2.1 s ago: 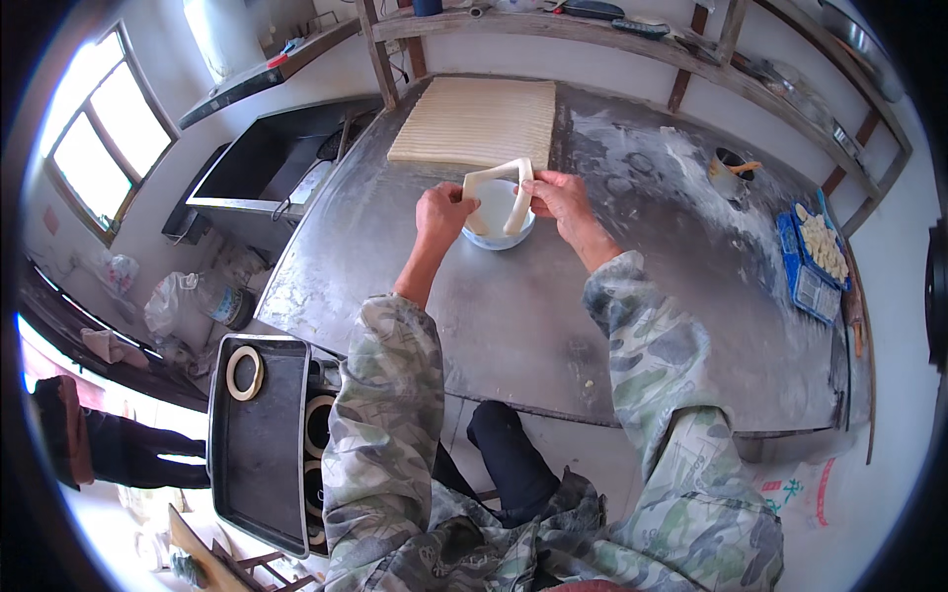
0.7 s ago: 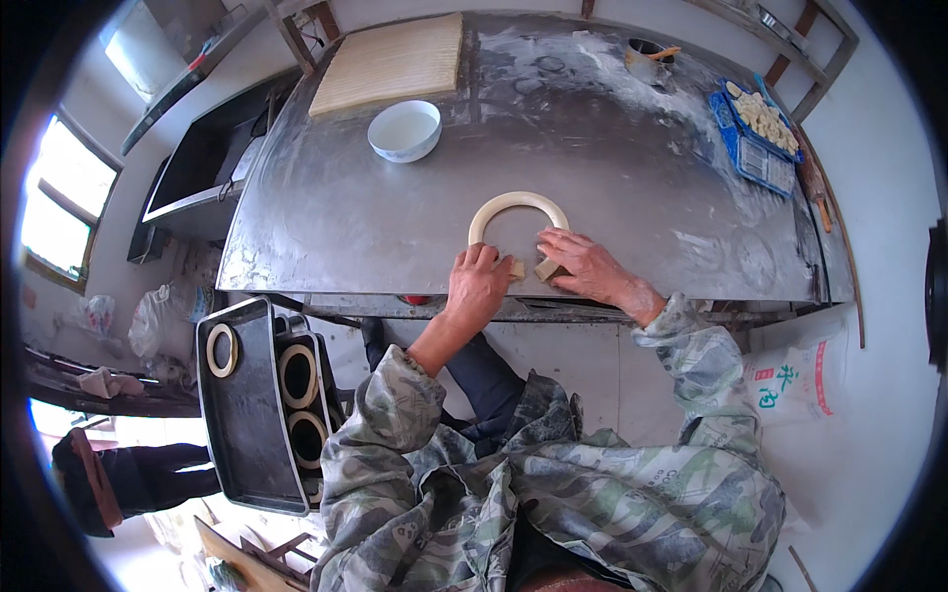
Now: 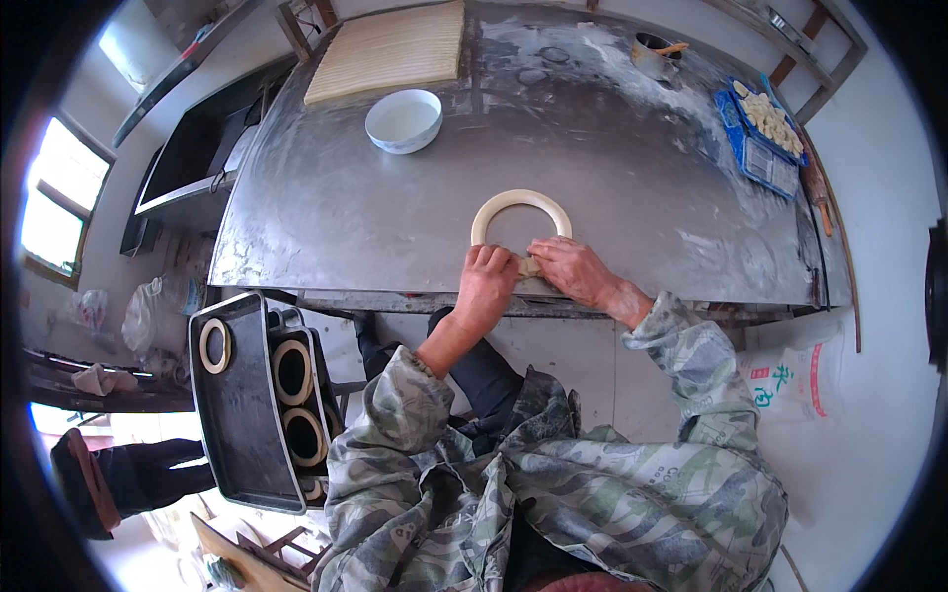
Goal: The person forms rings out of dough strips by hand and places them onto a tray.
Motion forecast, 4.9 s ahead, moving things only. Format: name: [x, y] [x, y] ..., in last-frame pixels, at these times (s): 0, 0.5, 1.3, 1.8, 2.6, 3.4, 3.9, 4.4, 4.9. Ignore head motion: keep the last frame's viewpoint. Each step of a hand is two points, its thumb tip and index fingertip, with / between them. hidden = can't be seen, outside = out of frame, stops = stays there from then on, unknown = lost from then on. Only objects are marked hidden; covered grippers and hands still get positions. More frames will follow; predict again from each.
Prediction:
left hand: [513, 277]/[517, 260] [508, 277]/[515, 260] [517, 270]/[517, 262] [521, 269]/[519, 269] [526, 269]/[530, 259] [533, 269]/[535, 257] [528, 272]/[532, 263] [508, 272]/[511, 265] [509, 273]/[513, 263]

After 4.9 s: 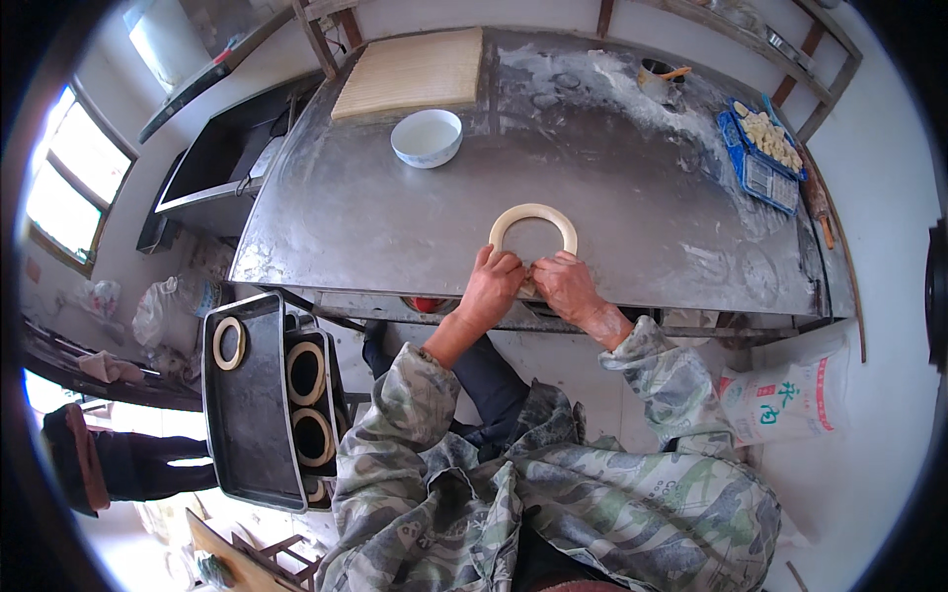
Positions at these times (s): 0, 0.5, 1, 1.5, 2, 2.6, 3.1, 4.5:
dough strip shaped into a ring: [533, 212] [527, 211] [532, 235] [518, 288] [517, 290] [520, 289] [531, 287] [518, 290]
left hand: [520, 281]/[523, 272] [499, 240]/[484, 232] [485, 242]/[493, 227] [495, 228]/[495, 218] [503, 226]/[499, 220] [506, 229]/[504, 222] [519, 225]/[517, 220] [509, 225]/[508, 220]
right hand: [536, 281]/[538, 281] [549, 221]/[560, 212] [578, 226]/[574, 208] [525, 217]/[526, 206] [523, 224]/[515, 209] [519, 222]/[512, 210] [523, 221]/[519, 201] [515, 237]/[505, 209]

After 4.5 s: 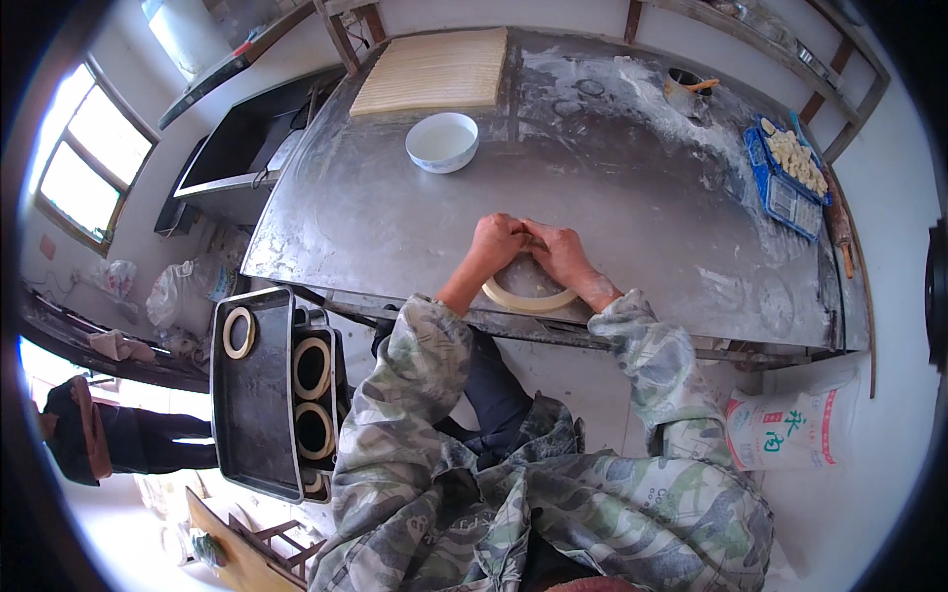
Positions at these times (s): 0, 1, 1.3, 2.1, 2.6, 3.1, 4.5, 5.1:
dough strip shaped into a ring: [529, 303] [532, 303] [532, 302] [526, 304] [532, 304] [530, 304] [529, 301] [528, 220]
left hand: [524, 236]/[524, 230] [526, 247]/[524, 235] [524, 249]/[525, 236] [515, 245]/[513, 242] [515, 246]/[518, 239] [519, 243]/[521, 237] [490, 259]/[491, 244] [510, 292]/[516, 277]
right hand: [530, 249]/[521, 219] [541, 252]/[527, 222] [543, 255]/[531, 225] [532, 269]/[525, 237] [532, 250]/[528, 230] [541, 253]/[536, 233] [562, 255]/[563, 244] [547, 293]/[548, 279]

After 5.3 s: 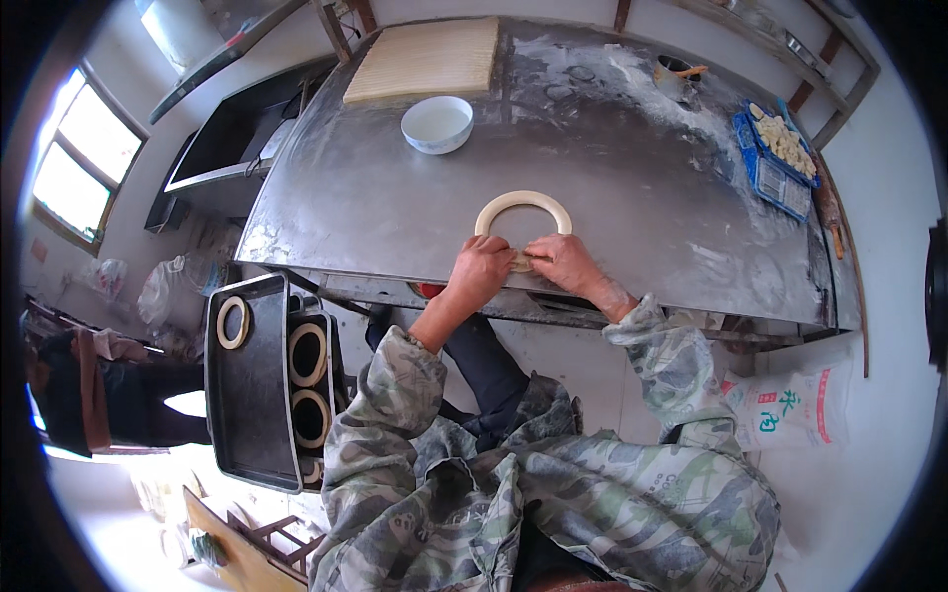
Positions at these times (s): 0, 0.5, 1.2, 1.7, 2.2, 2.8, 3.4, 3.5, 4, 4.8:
dough strip shaped into a ring: [523, 198] [525, 199] [522, 198] [521, 197] [523, 201] [534, 199] [534, 202] [524, 203] [345, 279] [269, 324]
left hand: [508, 263]/[513, 254] [516, 268]/[522, 256] [530, 267]/[530, 260] [513, 269]/[517, 261] [498, 270]/[505, 257] [484, 222]/[471, 220] [495, 218]/[489, 216] [493, 218]/[488, 220] [305, 288]/[308, 270] [292, 312]/[284, 309]
right hand: [533, 265]/[526, 252] [530, 262]/[520, 234] [542, 261]/[532, 239] [533, 262]/[528, 254] [525, 268]/[527, 264] [506, 240]/[513, 234] [567, 215]/[563, 212] [566, 216]/[558, 213] [356, 248]/[349, 244] [326, 303]/[331, 303]

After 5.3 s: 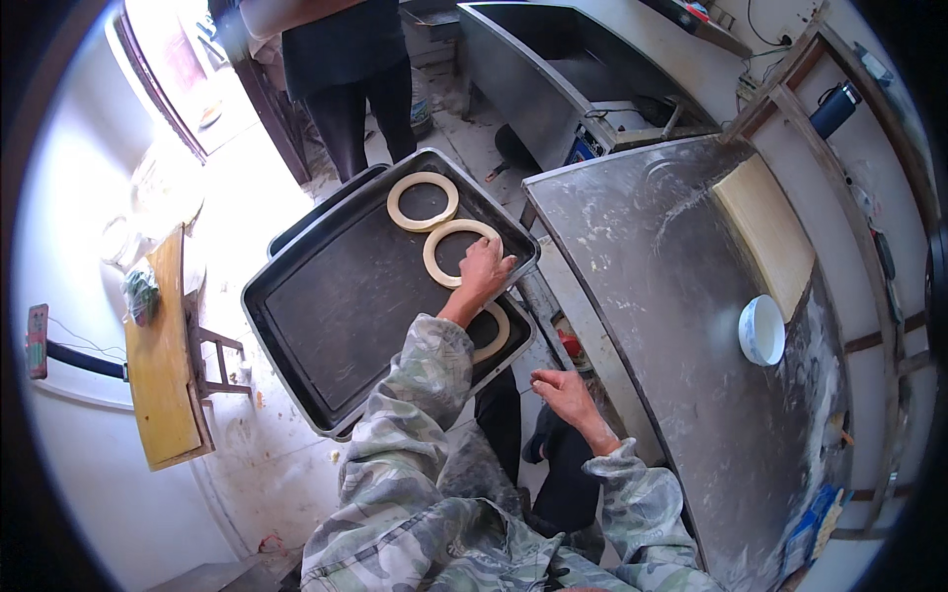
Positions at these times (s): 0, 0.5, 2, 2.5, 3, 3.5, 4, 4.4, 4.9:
left hand: [513, 260]/[498, 246] [492, 284]/[483, 265] [642, 455]/[648, 440] [615, 391]/[609, 376] [712, 259]/[700, 251] [712, 191]/[696, 189] [709, 179]/[699, 181] [714, 192]/[709, 193] [720, 197]/[715, 189]
right hand: [538, 384]/[536, 375] [585, 437]/[582, 426] [638, 538]/[636, 536] [632, 506]/[634, 494] [757, 419]/[756, 392] [755, 256]/[740, 253] [719, 213]/[713, 213] [722, 218]/[717, 214] [728, 219]/[720, 214]

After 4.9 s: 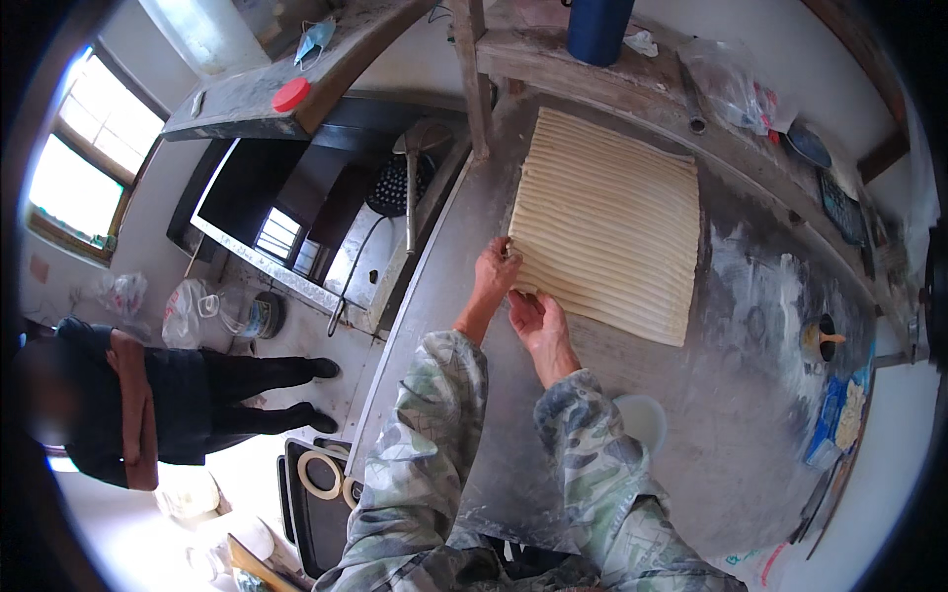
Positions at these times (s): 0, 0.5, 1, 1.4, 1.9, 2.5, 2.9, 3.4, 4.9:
bunch of dough strips: [598, 303] [609, 310] [692, 370] [677, 553] [597, 528] [611, 524] [701, 461] [707, 430] [632, 480]
left hand: [517, 257]/[509, 240] [535, 260]/[523, 240] [708, 382]/[715, 351] [526, 586]/[511, 584] [524, 548]/[521, 535] [456, 488]/[448, 467] [568, 443]/[566, 419] [527, 481]/[528, 465] [585, 497]/[588, 479]
right hand: [540, 288]/[528, 285] [555, 294]/[535, 298] [683, 329]/[670, 304] [661, 419]/[642, 399] [627, 436]/[610, 417] [691, 465]/[668, 435] [775, 475]/[757, 431] [757, 437]/[743, 402] [686, 485]/[685, 465]

